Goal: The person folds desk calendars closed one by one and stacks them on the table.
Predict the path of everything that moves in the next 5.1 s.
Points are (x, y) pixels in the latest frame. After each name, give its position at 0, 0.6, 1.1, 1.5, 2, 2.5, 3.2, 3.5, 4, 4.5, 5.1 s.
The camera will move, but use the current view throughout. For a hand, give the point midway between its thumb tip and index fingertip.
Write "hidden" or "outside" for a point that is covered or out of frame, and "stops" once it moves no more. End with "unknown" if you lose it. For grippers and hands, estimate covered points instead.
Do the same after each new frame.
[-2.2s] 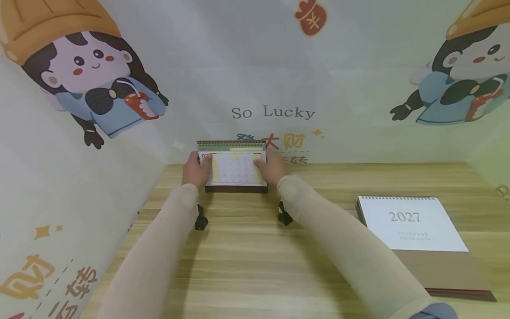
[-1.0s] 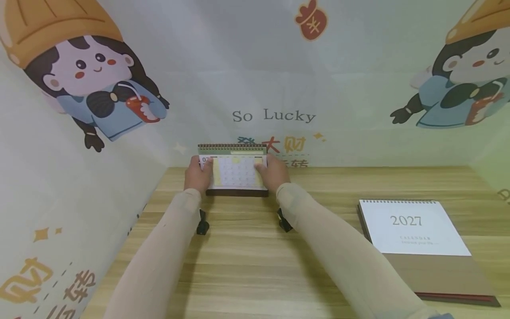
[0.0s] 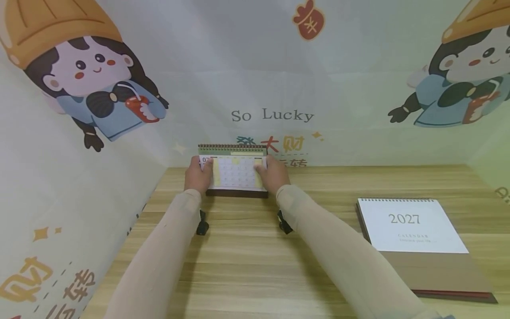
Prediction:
right hand: (252, 165) (252, 166) (253, 168) (253, 169) (253, 170) (253, 172) (252, 174) stops

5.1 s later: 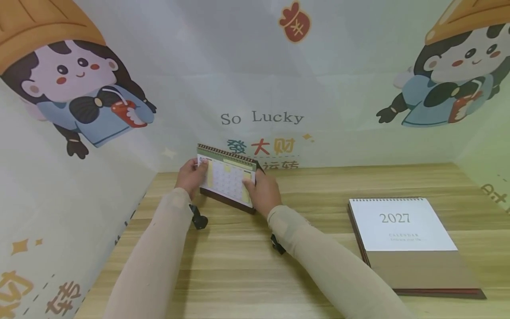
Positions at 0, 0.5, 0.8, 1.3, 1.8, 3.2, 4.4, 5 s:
right hand: (242, 181) (241, 182) (241, 183) (240, 186) (241, 188) (242, 174) (238, 164) (238, 165)

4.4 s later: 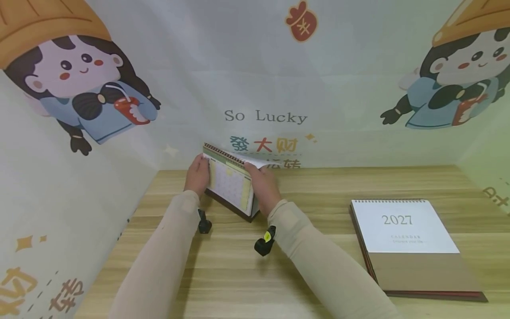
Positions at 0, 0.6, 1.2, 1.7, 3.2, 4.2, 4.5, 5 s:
left hand: (205, 155) (204, 155) (204, 155) (204, 155) (163, 139) (220, 151) stops

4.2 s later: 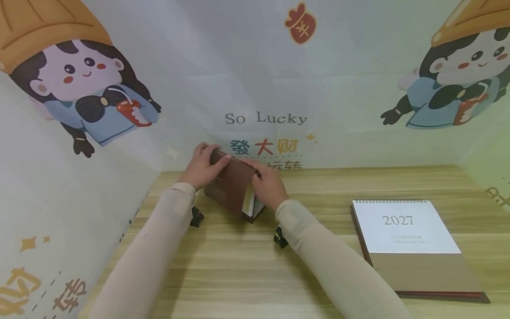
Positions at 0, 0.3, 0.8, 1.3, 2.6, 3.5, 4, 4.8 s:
dark brown 2027 desk calendar: (230, 183) (233, 184) (234, 185) (234, 185) (232, 183) (231, 169) (239, 168) (270, 184)
left hand: (221, 152) (221, 153) (221, 155) (220, 156) (214, 168) (209, 150) (206, 153) (232, 172)
right hand: (242, 165) (242, 167) (239, 165) (239, 175) (241, 181) (241, 164) (261, 150) (289, 164)

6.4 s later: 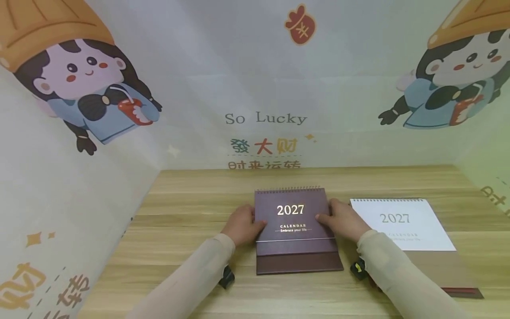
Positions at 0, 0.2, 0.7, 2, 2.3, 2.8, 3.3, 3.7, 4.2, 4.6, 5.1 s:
dark brown 2027 desk calendar: (296, 229) (296, 233) (296, 234) (296, 234) (296, 234) (296, 234) (296, 235) (296, 235) (295, 234) (295, 229) (313, 221)
left hand: (255, 217) (256, 219) (255, 219) (276, 213) (276, 217) unknown
right hand: (311, 209) (310, 214) (311, 216) (294, 205) (294, 208) unknown

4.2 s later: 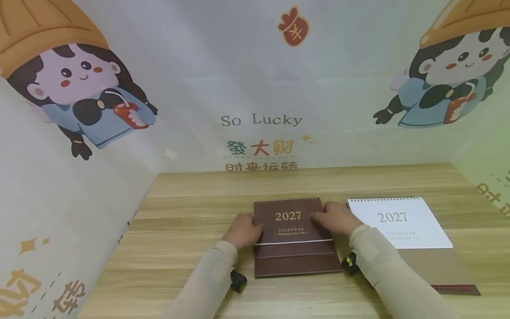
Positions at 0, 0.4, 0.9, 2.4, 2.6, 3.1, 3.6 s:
dark brown 2027 desk calendar: (293, 235) (293, 229) (310, 222) (401, 233) stops
left hand: (253, 222) (247, 214) (262, 207) (352, 225) (351, 226) (337, 221) (284, 194)
right hand: (307, 212) (311, 206) (327, 193) (406, 201) (405, 203) unknown

